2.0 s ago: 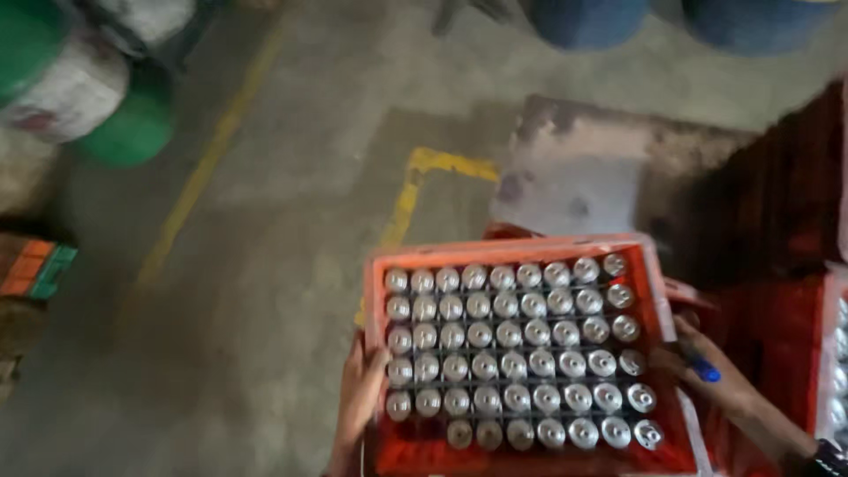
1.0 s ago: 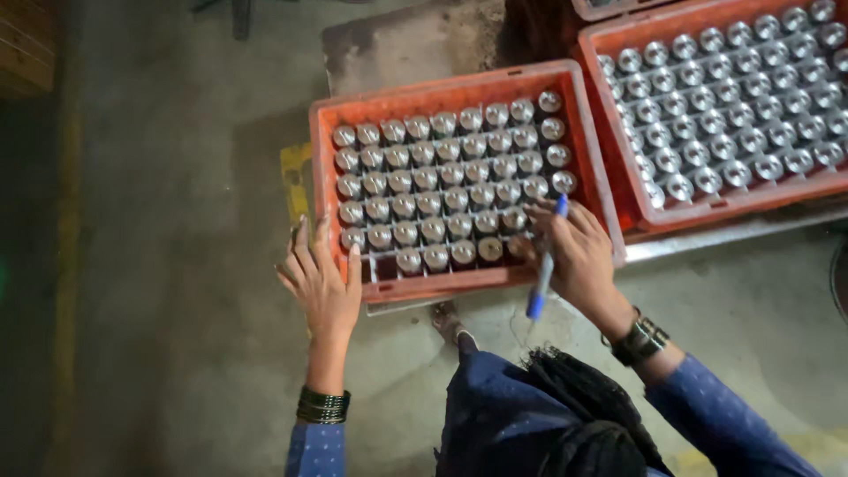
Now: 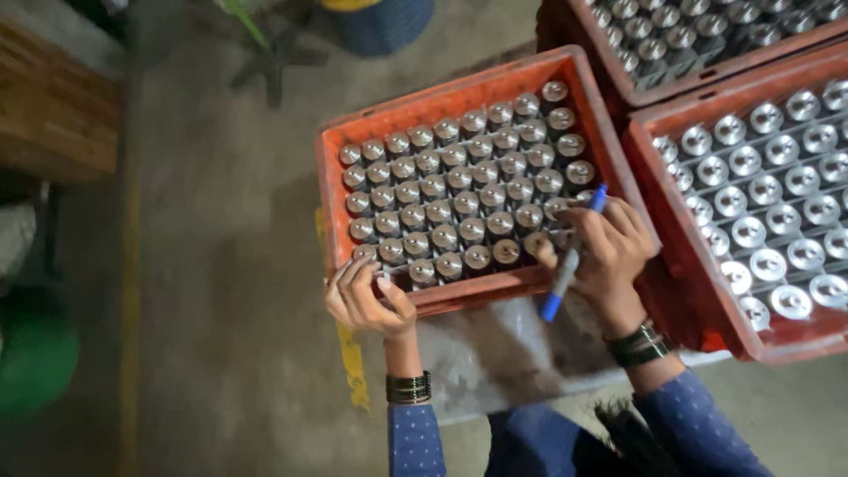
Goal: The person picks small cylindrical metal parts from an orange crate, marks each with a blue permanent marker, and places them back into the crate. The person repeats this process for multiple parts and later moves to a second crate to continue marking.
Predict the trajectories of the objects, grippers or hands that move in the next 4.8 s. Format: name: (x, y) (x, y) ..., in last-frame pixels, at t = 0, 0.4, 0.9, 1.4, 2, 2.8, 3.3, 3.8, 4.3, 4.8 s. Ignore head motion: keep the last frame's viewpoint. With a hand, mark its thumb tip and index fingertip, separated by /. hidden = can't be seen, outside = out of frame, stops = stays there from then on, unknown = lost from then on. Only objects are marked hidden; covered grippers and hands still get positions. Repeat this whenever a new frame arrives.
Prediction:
orange crate of metal parts: (470, 186) (452, 106) (452, 100) hidden hidden hidden hidden hidden hidden hidden
blue permanent marker: (574, 254) (543, 151) (559, 273) outside outside hidden hidden hidden hidden hidden
left hand: (381, 274)/(377, 264) (372, 174)/(371, 175) (384, 158)/(377, 157) outside outside unknown
right hand: (541, 232)/(567, 215) (513, 142)/(541, 120) (530, 269)/(554, 247) outside outside unknown

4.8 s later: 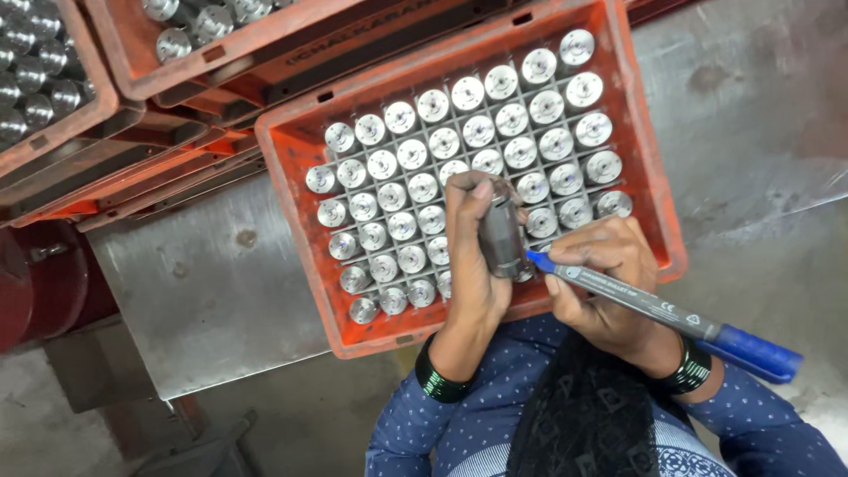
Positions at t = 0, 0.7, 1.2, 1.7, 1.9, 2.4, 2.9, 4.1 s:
blue permanent marker: (662, 313) (597, 360) (613, 335) (638, 275) (634, 279) (638, 270) (597, 348) (601, 285)
cylindrical metal part: (500, 232) (475, 256) (434, 235) (328, 139) (321, 142) (294, 153) stops
cylindrical metal part: (339, 136) (339, 136) (339, 136) (339, 136) (354, 131) (343, 262) (452, 267) (334, 134)
left hand: (481, 188)/(488, 188) (456, 203)/(475, 203) (417, 197)/(409, 192) (339, 150)/(319, 117) (377, 138)/(348, 100) (306, 221)/(362, 185) (442, 223)/(463, 215) (352, 135)/(321, 110)
right hand: (551, 265)/(575, 252) (507, 287)/(527, 278) (522, 281)/(542, 269) (555, 244)/(581, 235) (552, 247)/(577, 236) (554, 249)/(579, 239) (503, 284)/(512, 277) (519, 254)/(538, 242)

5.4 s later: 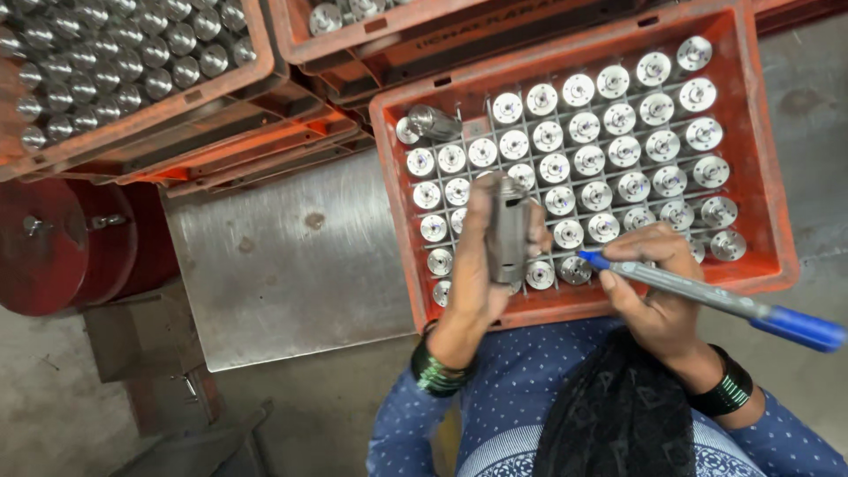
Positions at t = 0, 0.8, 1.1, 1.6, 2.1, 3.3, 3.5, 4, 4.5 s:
blue permanent marker: (710, 298) (700, 319) (683, 316) (664, 336) (688, 312) (550, 125) (616, 254) (712, 312) (673, 324)
cylindrical metal part: (507, 232) (543, 247) (544, 254) (538, 253) (501, 202) (475, 118) stops
cylindrical metal part: (507, 107) (507, 107) (507, 107) (507, 107) (507, 107) (515, 106) (510, 213) (540, 244) (537, 241)
left hand: (477, 191)/(515, 186) (513, 209)/(549, 211) (530, 213)/(545, 212) (515, 208)/(537, 209) (504, 172)/(487, 155) (426, 162)/(426, 136) (471, 167)/(508, 157) (532, 202)/(542, 197) (509, 187)/(546, 188)
right hand: (600, 268)/(623, 252) (590, 279)/(613, 266) (578, 270)/(600, 263) (573, 278)/(594, 272) (592, 269)/(614, 260) (501, 138)/(528, 96) (548, 255)/(593, 203) (589, 263)/(617, 248) (575, 266)/(597, 258)

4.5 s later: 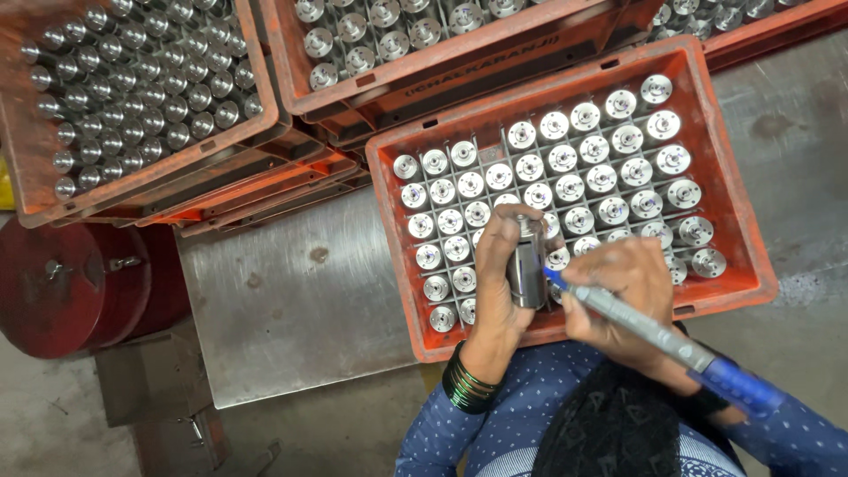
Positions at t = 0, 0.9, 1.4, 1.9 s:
blue permanent marker: (660, 339) (552, 142) (573, 258) (679, 299)
cylindrical metal part: (527, 265) (498, 135) (491, 143) (491, 143)
cylindrical metal part: (522, 135) (522, 135) (503, 211) (522, 253)
left hand: (497, 215)/(532, 214) (488, 140)/(495, 114) (473, 175)/(511, 177) (499, 213)/(533, 211)
right hand: (564, 288)/(583, 278) (514, 146)/(528, 111) (539, 261)/(541, 232) (567, 268)/(583, 248)

